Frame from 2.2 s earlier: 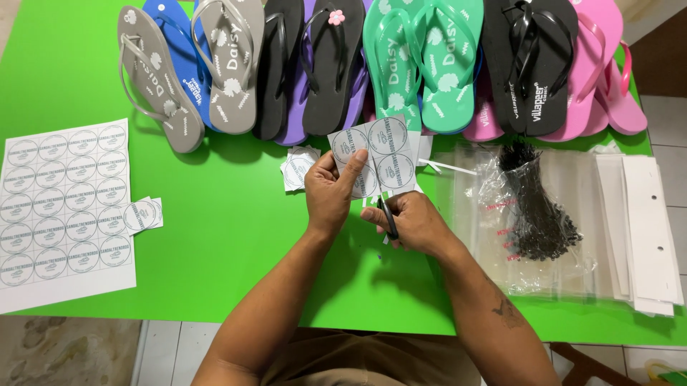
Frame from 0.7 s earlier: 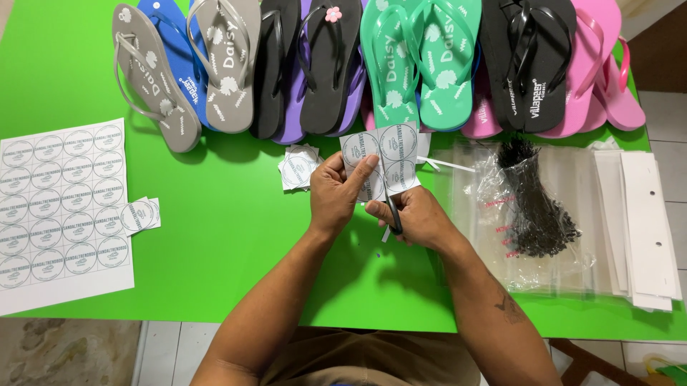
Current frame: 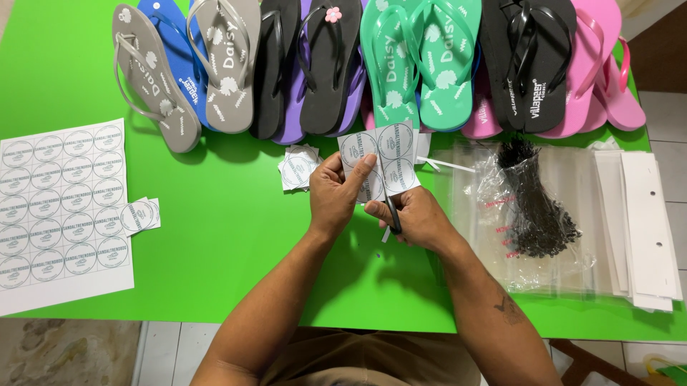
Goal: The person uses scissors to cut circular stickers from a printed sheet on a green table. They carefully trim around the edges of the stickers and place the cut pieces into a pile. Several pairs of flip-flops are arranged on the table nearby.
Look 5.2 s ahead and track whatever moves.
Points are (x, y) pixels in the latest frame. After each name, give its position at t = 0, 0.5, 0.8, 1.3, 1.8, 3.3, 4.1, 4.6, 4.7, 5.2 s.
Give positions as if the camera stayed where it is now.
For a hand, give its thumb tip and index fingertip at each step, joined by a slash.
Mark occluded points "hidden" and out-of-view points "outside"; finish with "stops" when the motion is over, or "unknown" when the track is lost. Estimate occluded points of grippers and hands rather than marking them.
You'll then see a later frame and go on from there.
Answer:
black-handled scissors: (391, 208) (393, 208) (393, 208) (392, 208) (392, 207) (392, 206) (392, 205) (392, 203) (392, 203) (423, 176)
paper piece with round sticker print: (377, 162) (378, 167) (380, 167) (381, 166) (381, 171) (367, 182) (366, 182) (365, 183) (366, 182) (375, 170)
right hand: (360, 200)/(379, 226) (362, 200)/(378, 224) (361, 198)/(382, 221) (361, 198)/(382, 222) (361, 200)/(381, 220) (360, 197)/(378, 220) (360, 194)/(378, 217) (356, 193)/(376, 221) (358, 197)/(375, 206) (390, 182)/(401, 189)

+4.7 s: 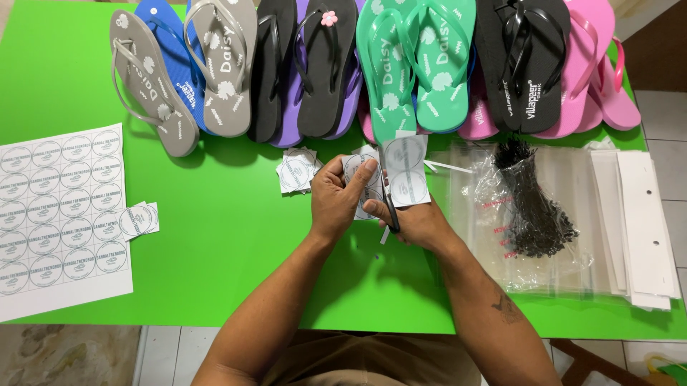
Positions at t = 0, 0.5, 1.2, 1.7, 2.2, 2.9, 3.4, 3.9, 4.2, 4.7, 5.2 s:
black-handled scissors: (390, 205) (420, 178) (384, 211) (388, 208) stops
paper piece with round sticker print: (364, 184) (372, 172) (358, 145) (376, 158) (380, 159) (376, 156) (373, 155) (371, 154) (371, 154) (365, 165) (364, 164)
left hand: (370, 164)/(365, 169) (367, 159)/(364, 163) (341, 152)/(341, 160) (365, 159)/(361, 170) (369, 160)/(365, 170) (364, 157)/(360, 169) (362, 156)/(358, 166) (360, 155)/(356, 165) (363, 152)/(359, 159) (371, 160)/(366, 166) (371, 159)/(367, 165)
right hand: (356, 200)/(373, 208) (387, 184)/(398, 191) (366, 216)/(379, 238) (362, 208)/(376, 234) (364, 205)/(377, 230) (361, 202)/(377, 232) (360, 204)/(377, 232) (360, 206)/(380, 232) (359, 207)/(378, 232) (362, 199)/(378, 226) (361, 197)/(378, 227)

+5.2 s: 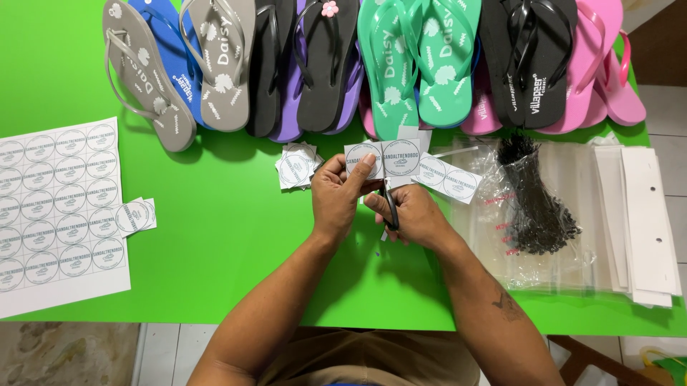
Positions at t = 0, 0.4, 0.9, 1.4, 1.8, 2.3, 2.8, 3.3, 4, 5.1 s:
black-handled scissors: (390, 200) (391, 201) (387, 200) (381, 211) (385, 207) (417, 180) (439, 167) (468, 159) (476, 154) (466, 167)
paper piece with round sticker print: (365, 160) (367, 162) (361, 167) (356, 184) (357, 192) (375, 170) (293, 164) (293, 166) hidden hidden
paper strip with round sticker print: (448, 178) (448, 178) (448, 178) (448, 178) (448, 178) (448, 178) (448, 178) (448, 178) (448, 181) (414, 186)
single round sticker on square paper: hidden hidden (397, 161) (383, 163) (359, 145) (359, 145) (359, 145) (365, 146) (305, 158) (298, 165)
left hand: (372, 155)/(368, 161) (373, 157)/(368, 163) (378, 159)/(369, 150) (363, 155)/(351, 145) (358, 150)/(352, 146) (381, 167)/(369, 153) (299, 156)/(295, 149) (365, 160)/(348, 145) (308, 161)/(293, 165) (409, 193)/(405, 185)
right hand: (362, 194)/(379, 224) (364, 193)/(379, 222) (360, 197)/(378, 225) (356, 218)/(379, 237) (363, 222)/(380, 235) (386, 182)/(407, 161) (408, 156)/(431, 150) (440, 139)/(460, 139) (442, 161)/(479, 146) (419, 178)/(450, 154)

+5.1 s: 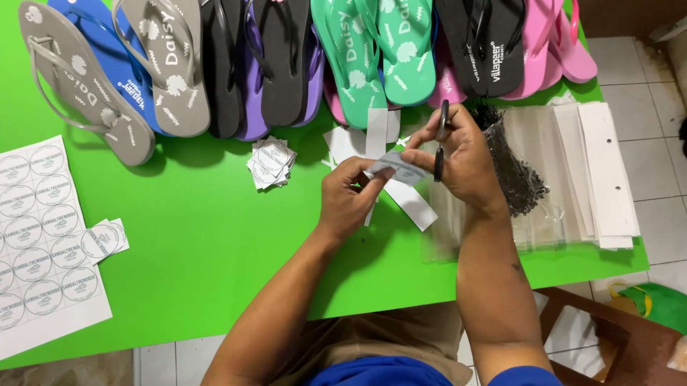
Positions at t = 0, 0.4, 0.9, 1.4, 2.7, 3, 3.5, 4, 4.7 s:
black-handled scissors: (441, 139) (405, 152) (362, 188) (365, 189) (362, 185) stops
paper strip with round sticker print: (395, 167) (333, 133) (328, 132) (356, 136) (348, 134) (345, 133) (343, 133) (340, 138) (345, 139)
left hand: (388, 172)/(383, 165) (336, 141)/(335, 150) (333, 141)/(333, 151) (346, 147)/(343, 157) (341, 148)/(340, 158) (340, 147)/(339, 157) (339, 147)/(337, 156) (330, 141)/(327, 151) (334, 143)/(330, 153)
right hand: (397, 156)/(424, 128) (386, 154)/(379, 155) (339, 194)/(353, 211) (340, 190)/(354, 214) (337, 188)/(356, 215) stops

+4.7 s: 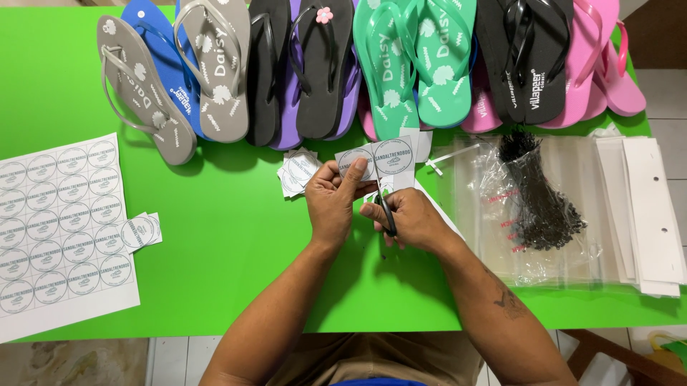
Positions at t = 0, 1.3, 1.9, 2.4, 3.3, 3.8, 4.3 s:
black-handled scissors: (384, 204) (389, 203) (384, 206) (422, 175) (464, 155) (472, 152) (493, 154)
paper strip with round sticker print: (374, 159) (363, 167) (360, 169) (315, 154) (305, 175) hidden hidden
single round sticker on square paper: hidden (398, 159) (386, 183) (386, 183) (392, 185) (319, 173) (306, 169)
blank white paper strip: (405, 176) (405, 176) (405, 176) (405, 176) (405, 176) (405, 176) (425, 169)
left hand: (362, 161)/(357, 170) (370, 164)/(364, 170) (368, 162)/(364, 168) (322, 151)/(312, 164) (387, 190)/(381, 183) (346, 169)/(334, 159) (419, 179)/(409, 182)
right hand: (358, 205)/(379, 231) (361, 199)/(379, 227) (359, 209)/(382, 233) (392, 178)/(399, 188) (436, 140)/(431, 161) (443, 136)/(439, 154) (458, 130)/(477, 134)

